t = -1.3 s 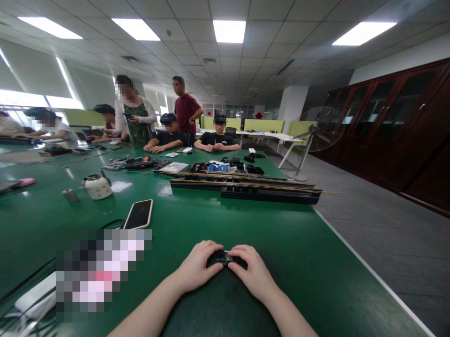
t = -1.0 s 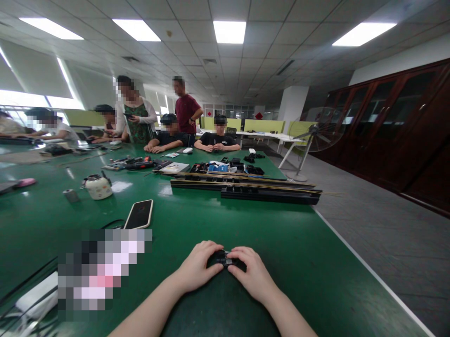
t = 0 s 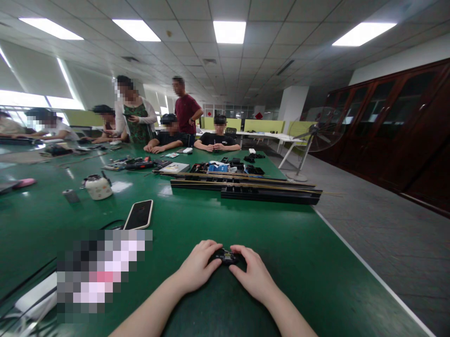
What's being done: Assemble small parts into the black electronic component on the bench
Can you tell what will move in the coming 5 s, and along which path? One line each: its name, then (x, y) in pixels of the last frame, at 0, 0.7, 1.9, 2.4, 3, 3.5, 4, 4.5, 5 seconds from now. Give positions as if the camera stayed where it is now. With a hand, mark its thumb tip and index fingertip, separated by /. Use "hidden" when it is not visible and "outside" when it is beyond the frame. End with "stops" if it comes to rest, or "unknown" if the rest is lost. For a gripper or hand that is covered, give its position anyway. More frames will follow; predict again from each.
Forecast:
small round gray part: (227, 255) (227, 254) (230, 256) (236, 250) (239, 245) (241, 243) (243, 243) (245, 240) (246, 239)
right hand: (233, 267)/(230, 250) (235, 265)/(230, 250) (233, 262)/(230, 255) (236, 254)/(236, 250) (238, 249)/(239, 242) (241, 245)/(243, 243) (244, 243)/(246, 242) stops

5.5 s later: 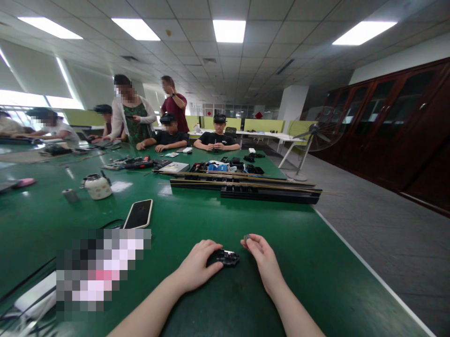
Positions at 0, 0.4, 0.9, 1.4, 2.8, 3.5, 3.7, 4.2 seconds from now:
small round gray part: (247, 238) (247, 238) (247, 238) (246, 238) (228, 254) stops
right hand: (247, 239)/(247, 238) (247, 239)/(247, 238) (247, 239)/(246, 238) (246, 239)/(248, 238) (229, 265)/(225, 258) (230, 267)/(224, 259) (231, 269)/(226, 255) (233, 267)/(229, 250)

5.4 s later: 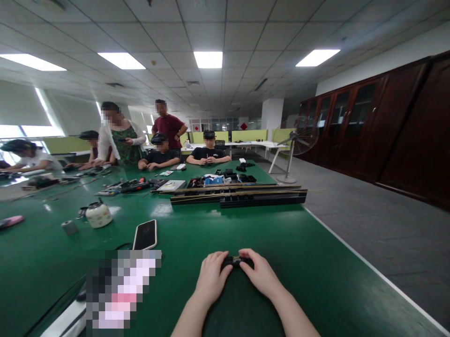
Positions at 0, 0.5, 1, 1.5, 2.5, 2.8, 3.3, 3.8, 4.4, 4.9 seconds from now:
small round gray part: (236, 259) (235, 260) (234, 260) (234, 263) (247, 247) (250, 244) (251, 243) (252, 243) (252, 243) (243, 248)
right hand: (242, 264)/(238, 254) (238, 268)/(234, 257) (237, 268)/(233, 261) (238, 269)/(234, 263) (246, 248)/(248, 245) (251, 245)/(251, 241) (253, 244)/(252, 240) (253, 244)/(253, 240) (252, 244)/(253, 240) (243, 251)/(243, 245)

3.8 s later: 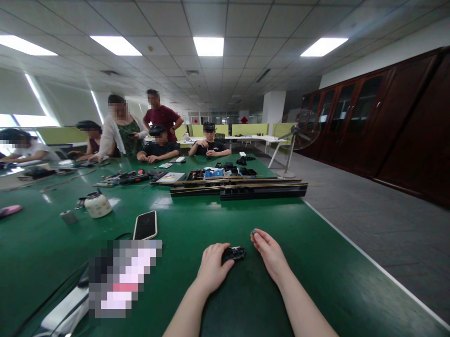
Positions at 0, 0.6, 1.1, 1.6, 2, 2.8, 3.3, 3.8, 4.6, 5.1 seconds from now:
small round gray part: (253, 233) (253, 233) (244, 238) (234, 250) stops
right hand: (255, 234)/(254, 230) (254, 234)/(254, 231) (244, 241)/(244, 236) (237, 257)/(233, 251) (238, 258)/(234, 252) (238, 259)/(234, 253) (238, 258)/(234, 253) (238, 259)/(234, 254) (238, 261)/(233, 256) (241, 262)/(235, 249)

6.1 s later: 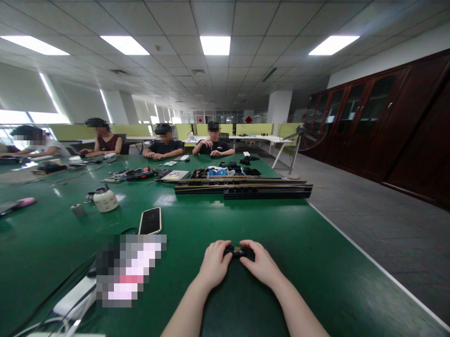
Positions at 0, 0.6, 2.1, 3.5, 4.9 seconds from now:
small round gray part: (238, 250) (238, 248) (242, 246) (255, 235) (237, 249)
right hand: (244, 259)/(240, 244) (243, 256)/(240, 244) (243, 249)/(242, 242) (256, 235)/(255, 232) (241, 258)/(236, 252)

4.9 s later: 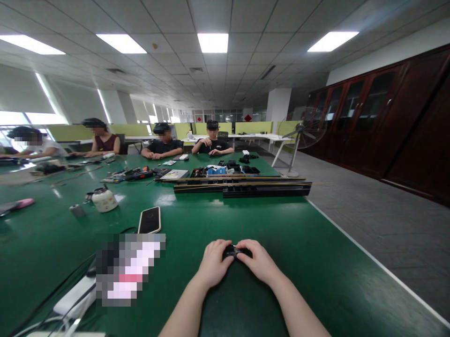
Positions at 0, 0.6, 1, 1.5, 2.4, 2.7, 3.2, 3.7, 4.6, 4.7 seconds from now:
small round gray part: (236, 247) (236, 248) (236, 248) (236, 247) (236, 247) (236, 248) (236, 247) (239, 244) (250, 234) (250, 234)
right hand: (239, 255)/(235, 250) (241, 256)/(235, 253) (243, 260)/(237, 248) (243, 260)/(238, 243) (243, 258)/(238, 244) (241, 259)/(236, 248) (239, 256)/(235, 252) (240, 249)/(238, 244) (250, 234)/(250, 229) (251, 234)/(250, 229)

